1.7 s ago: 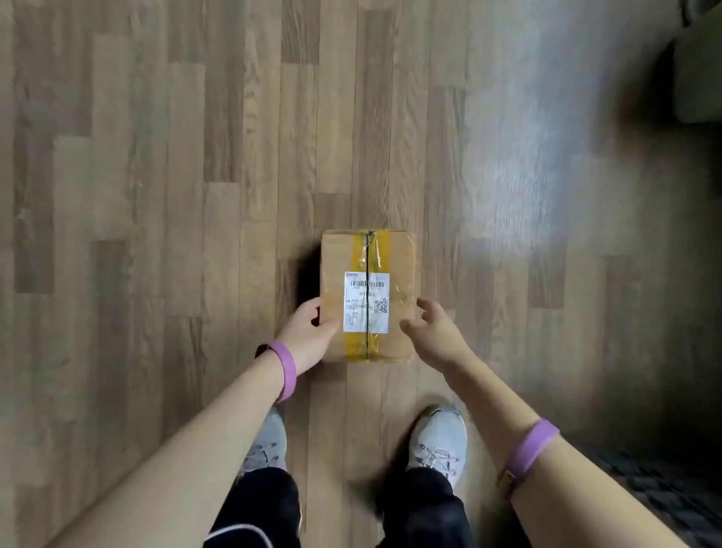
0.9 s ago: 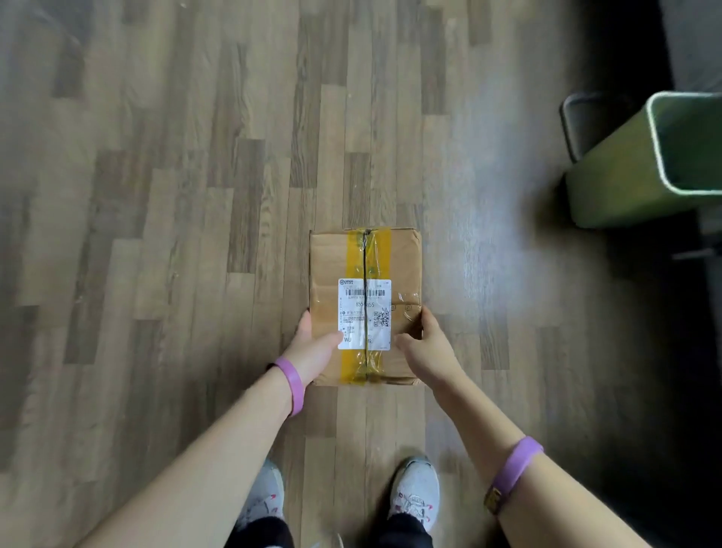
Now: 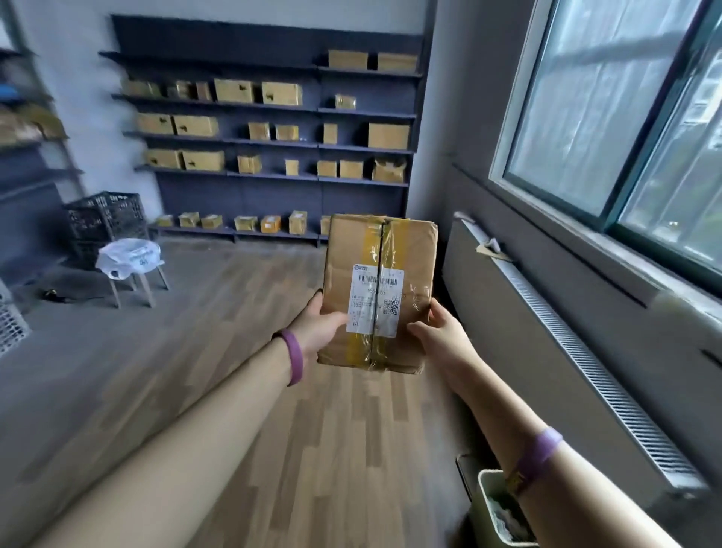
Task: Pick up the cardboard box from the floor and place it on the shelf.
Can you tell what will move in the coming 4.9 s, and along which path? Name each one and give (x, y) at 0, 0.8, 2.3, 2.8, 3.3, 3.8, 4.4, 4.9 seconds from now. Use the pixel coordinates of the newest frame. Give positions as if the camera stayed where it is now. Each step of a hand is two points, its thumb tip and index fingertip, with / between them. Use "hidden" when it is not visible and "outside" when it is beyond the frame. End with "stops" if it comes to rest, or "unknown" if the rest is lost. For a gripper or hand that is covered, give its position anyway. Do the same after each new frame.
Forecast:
cardboard box with yellow tape: (378, 294) (369, 177) (374, 131) (378, 125) (378, 122) (377, 113) (389, 107) (394, 111)
left hand: (349, 317)/(347, 297) (347, 178)/(337, 169) (362, 127)/(363, 121) (371, 123)/(371, 119) (372, 119)/(373, 116) (368, 113)/(370, 110) (381, 96)/(381, 97) (388, 99)/(387, 101)
right hand: (413, 331)/(404, 309) (385, 184)/(381, 175) (383, 132)/(380, 127) (387, 125)/(385, 119) (388, 123)/(384, 118) (383, 116)/(380, 110) (395, 98)/(397, 97) (400, 100)/(402, 100)

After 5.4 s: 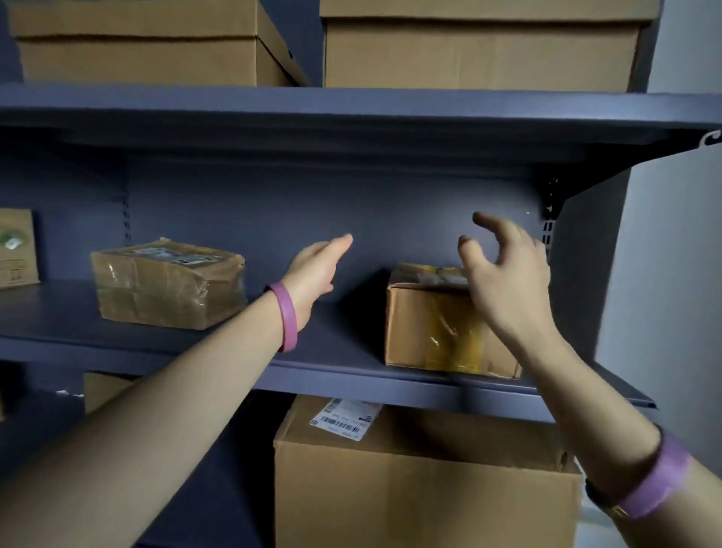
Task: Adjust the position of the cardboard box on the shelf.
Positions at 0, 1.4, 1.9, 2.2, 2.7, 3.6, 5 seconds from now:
small cardboard box with clear tape: (169, 285) (178, 264) (158, 257) (177, 285) (162, 283) stops
PICO cardboard box: (17, 249) (17, 249) (17, 249) (17, 249) (17, 249) (19, 279) (4, 308)
left hand: (349, 235)/(342, 241) (116, 267)/(132, 263) (78, 239)/(124, 253) (114, 249)/(145, 270) (20, 232)/(38, 236) outside outside
right hand: (468, 236)/(475, 212) (215, 285)/(232, 265) (199, 252)/(224, 257) (221, 260)/(229, 269) (132, 244)/(137, 223) outside outside

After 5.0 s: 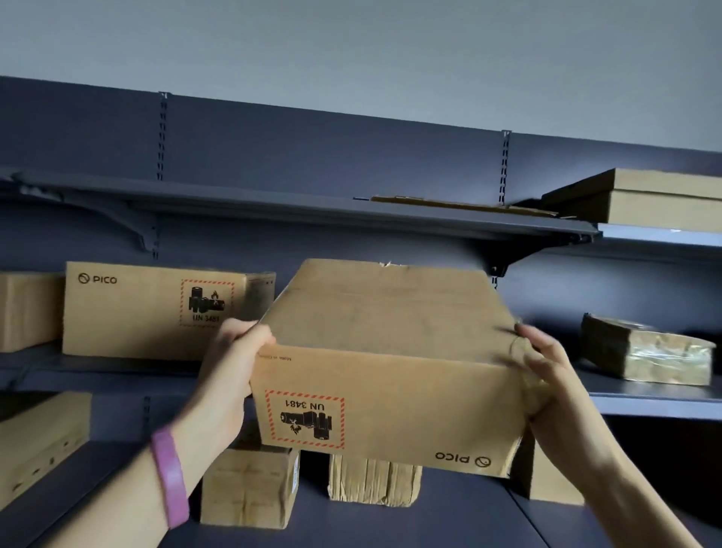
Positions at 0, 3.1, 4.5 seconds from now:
PICO cardboard box: (393, 371) (467, 397) (408, 348)
left hand: (272, 333)/(269, 331) (284, 395)/(260, 357) (345, 383)/(339, 362)
right hand: (527, 348)/(506, 329) (666, 438)/(596, 402) (478, 369)/(468, 351)

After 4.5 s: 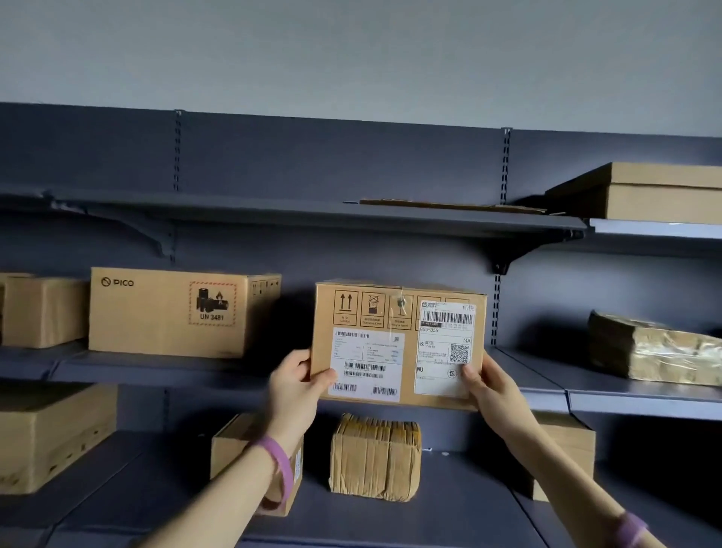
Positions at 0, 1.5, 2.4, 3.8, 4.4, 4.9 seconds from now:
PICO cardboard box: (398, 345) (435, 332) stops
PICO cardboard box: (180, 313) (142, 311) outside outside outside outside
left hand: (331, 376)/(326, 357) (132, 290)/(107, 273) outside/(21, 291) outside unknown
right hand: (459, 363)/(450, 347) (235, 301)/(263, 290) (184, 309)/(224, 314) (149, 488)/(182, 424) unknown

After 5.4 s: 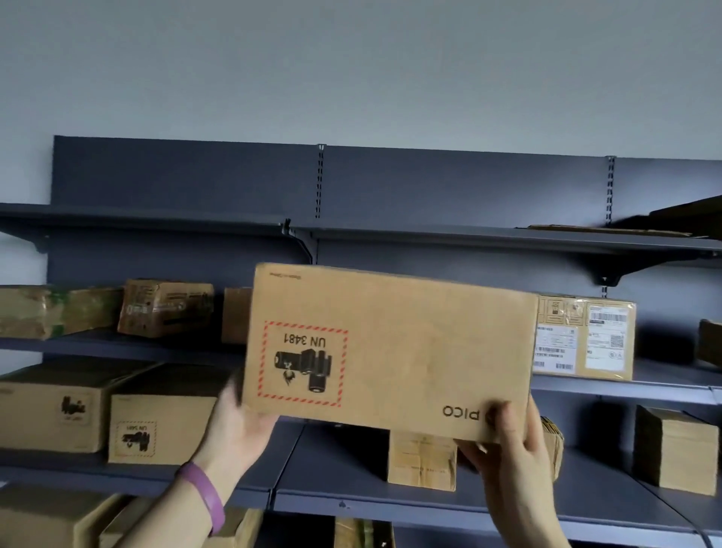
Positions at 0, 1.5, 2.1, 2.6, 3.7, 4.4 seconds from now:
PICO cardboard box: (389, 353) (391, 336) (402, 331) (403, 331) (352, 323) (352, 323)
small narrow cardboard box: (236, 315) (236, 315) (236, 315) (236, 315) (246, 315) (247, 294)
left hand: (263, 366)/(281, 361) (331, 358)/(321, 350) (354, 345)/(336, 345) (350, 342)/(337, 336) (235, 316)/(240, 315) (226, 331)/(222, 311)
right hand: (500, 401)/(497, 374) (436, 359)/(433, 339) (432, 350)/(432, 352) (429, 350)/(449, 330) (246, 318)/(249, 312) (241, 333)/(243, 320)

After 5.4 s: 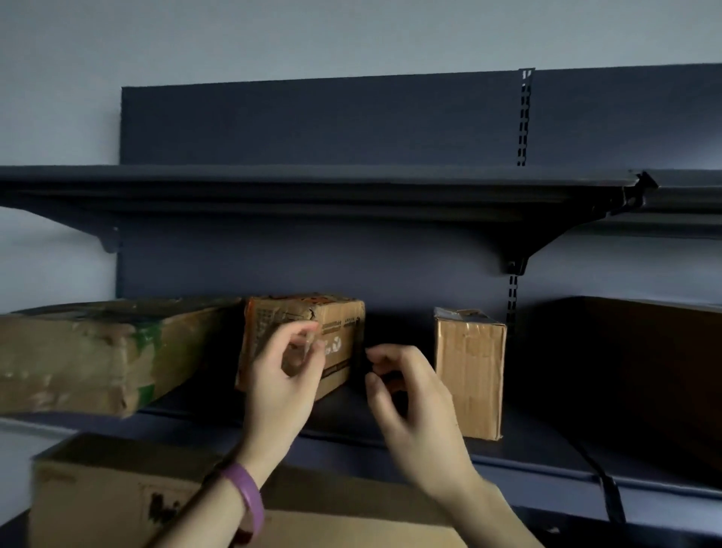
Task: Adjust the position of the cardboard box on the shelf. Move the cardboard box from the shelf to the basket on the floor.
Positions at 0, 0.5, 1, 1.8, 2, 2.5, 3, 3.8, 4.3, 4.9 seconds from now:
cardboard box with orange bear print: (305, 345) (300, 345) (294, 304) (316, 300) (312, 298) (315, 301) (326, 294) (306, 319) (401, 358) hidden
left hand: (322, 343)/(323, 327) (268, 358)/(247, 317) (236, 343)/(245, 341) (250, 348)/(248, 310) (252, 354)/(260, 321) (268, 366)/(245, 309) (231, 334)/(257, 322) (257, 368)/(255, 325) (257, 363)/(302, 326) unknown
right hand: (369, 376)/(364, 355) (292, 362)/(321, 329) (274, 368)/(308, 346) (344, 346)/(346, 332) (351, 345)/(346, 327) (318, 335)/(328, 328) (349, 343)/(345, 335) (329, 331)/(328, 315) (439, 407)/(430, 371) unknown

